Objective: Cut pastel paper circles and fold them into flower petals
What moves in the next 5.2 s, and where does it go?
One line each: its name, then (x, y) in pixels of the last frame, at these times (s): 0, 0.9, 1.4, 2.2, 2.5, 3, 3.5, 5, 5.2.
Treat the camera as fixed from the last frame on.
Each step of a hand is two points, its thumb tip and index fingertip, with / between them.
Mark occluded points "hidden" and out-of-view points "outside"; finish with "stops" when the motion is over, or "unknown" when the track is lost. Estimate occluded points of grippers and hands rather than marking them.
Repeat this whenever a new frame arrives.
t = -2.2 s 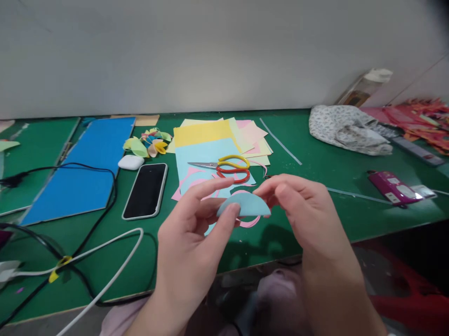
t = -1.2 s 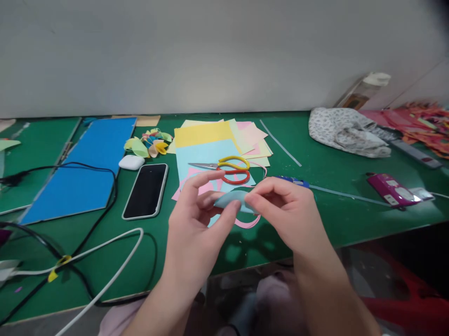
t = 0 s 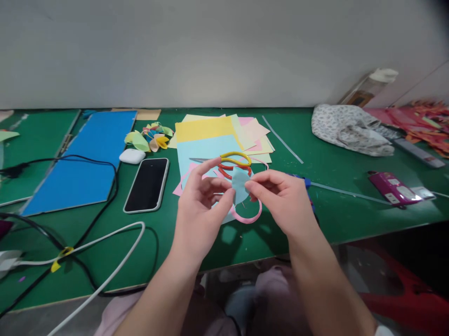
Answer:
left hand: (236, 189)/(223, 161) (232, 193)/(237, 175) (232, 186)/(229, 184) (234, 186)/(227, 187) (228, 183)/(222, 187) (234, 186)/(232, 188) (230, 183)/(229, 188) (233, 188)/(230, 190) (232, 189)/(227, 191)

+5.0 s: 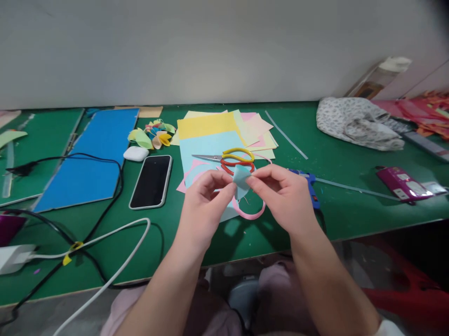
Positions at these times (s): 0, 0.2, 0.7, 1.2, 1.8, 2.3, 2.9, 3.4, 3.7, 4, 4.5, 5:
folded light blue paper circle: (241, 179) (240, 180) (239, 181) (225, 184) (238, 177) (238, 180) (249, 190) (248, 194) (250, 195) (252, 198) (256, 200) (261, 208)
left hand: (237, 183)/(234, 186) (236, 184)/(231, 187) (241, 187)/(227, 157) (225, 179)/(215, 161) (239, 188)/(237, 163) (235, 188)/(236, 170) (241, 201)/(257, 180) (238, 208)/(260, 185) (242, 209)/(260, 183) (245, 209)/(261, 182) (242, 212)/(264, 186) (246, 219)/(260, 198)
right hand: (248, 180)/(249, 185) (247, 181)/(247, 186) (246, 183)/(248, 188) (241, 188)/(228, 187) (244, 184)/(243, 187) (240, 190)/(243, 188) (258, 189)/(256, 192) (256, 196)/(250, 199) (258, 192)/(256, 201) (259, 194)/(259, 205) (260, 198)/(262, 207) (264, 207)/(261, 213)

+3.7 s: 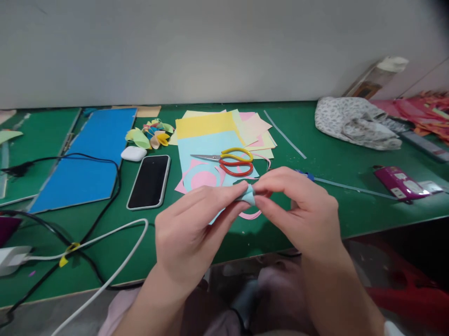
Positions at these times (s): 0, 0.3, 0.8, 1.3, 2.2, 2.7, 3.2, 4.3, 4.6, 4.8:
folded light blue paper circle: (248, 195) (249, 198) (253, 201) (258, 208) (263, 201) (258, 204) (257, 205) (264, 203) stops
left hand: (240, 210)/(257, 183) (243, 209)/(258, 182) (240, 212)/(261, 186) (243, 219)/(257, 198) (234, 207)/(242, 197) (241, 211)/(249, 192) (242, 206)/(246, 194) (241, 206)/(243, 191) (234, 207)/(242, 200) (232, 208)/(239, 198)
right hand: (256, 192)/(253, 201) (257, 194)/(257, 205) (258, 198)/(259, 207) (262, 207)/(259, 213) (263, 200)/(267, 206) (263, 202)/(261, 209) (261, 201)/(263, 210) (268, 198)/(268, 206) (262, 205)/(265, 209) (262, 202)/(267, 208)

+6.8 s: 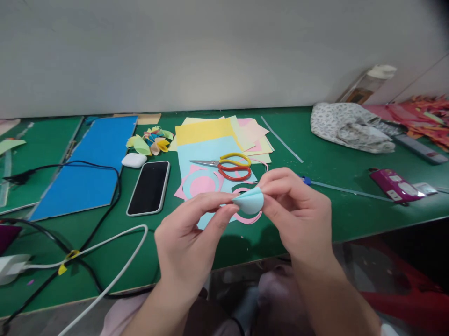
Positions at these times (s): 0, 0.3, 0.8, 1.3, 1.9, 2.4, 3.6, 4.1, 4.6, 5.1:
folded light blue paper circle: (250, 201) (248, 199) (250, 197) (250, 197) (234, 196) (235, 198) (239, 205) (237, 202) (237, 199) (237, 198)
left hand: (231, 206)/(236, 203) (229, 204)/(237, 205) (235, 206)/(241, 207) (218, 206)/(237, 203) (217, 198)/(224, 193) (232, 203)/(230, 198) (229, 208)/(239, 206) (230, 209)/(240, 206) (227, 196)/(231, 192) (235, 204)/(237, 206)
right hand: (254, 196)/(258, 204) (252, 198)/(256, 204) (255, 195)/(256, 201) (250, 189)/(258, 196) (247, 185)/(248, 195) (246, 195)/(244, 196) (245, 205)/(246, 211) (245, 201)/(245, 205) (243, 197)/(246, 205) (242, 196)/(242, 203)

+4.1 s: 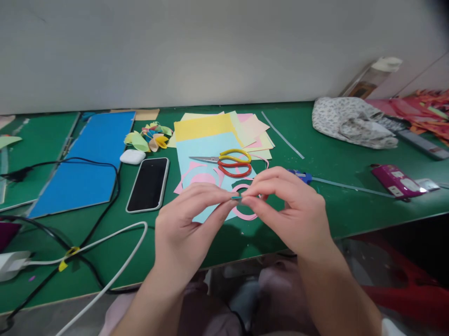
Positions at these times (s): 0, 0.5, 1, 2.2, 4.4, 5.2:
left hand: (230, 205)/(240, 202) (227, 192)/(231, 188) (235, 200)/(237, 202) (231, 198)/(233, 201) unknown
right hand: (245, 197)/(245, 201) (244, 193)/(247, 201) (242, 192)/(243, 199) (245, 194)/(241, 189) unknown

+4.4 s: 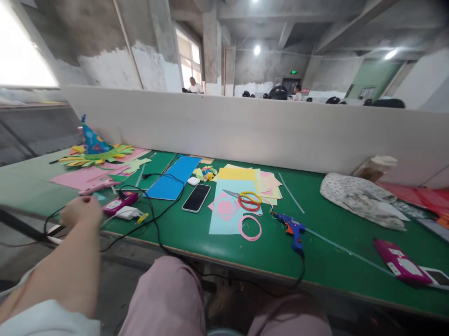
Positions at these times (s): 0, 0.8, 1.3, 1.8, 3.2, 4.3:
folded light blue paper circle: hidden hidden (233, 150) (230, 163) (237, 171) (235, 173)

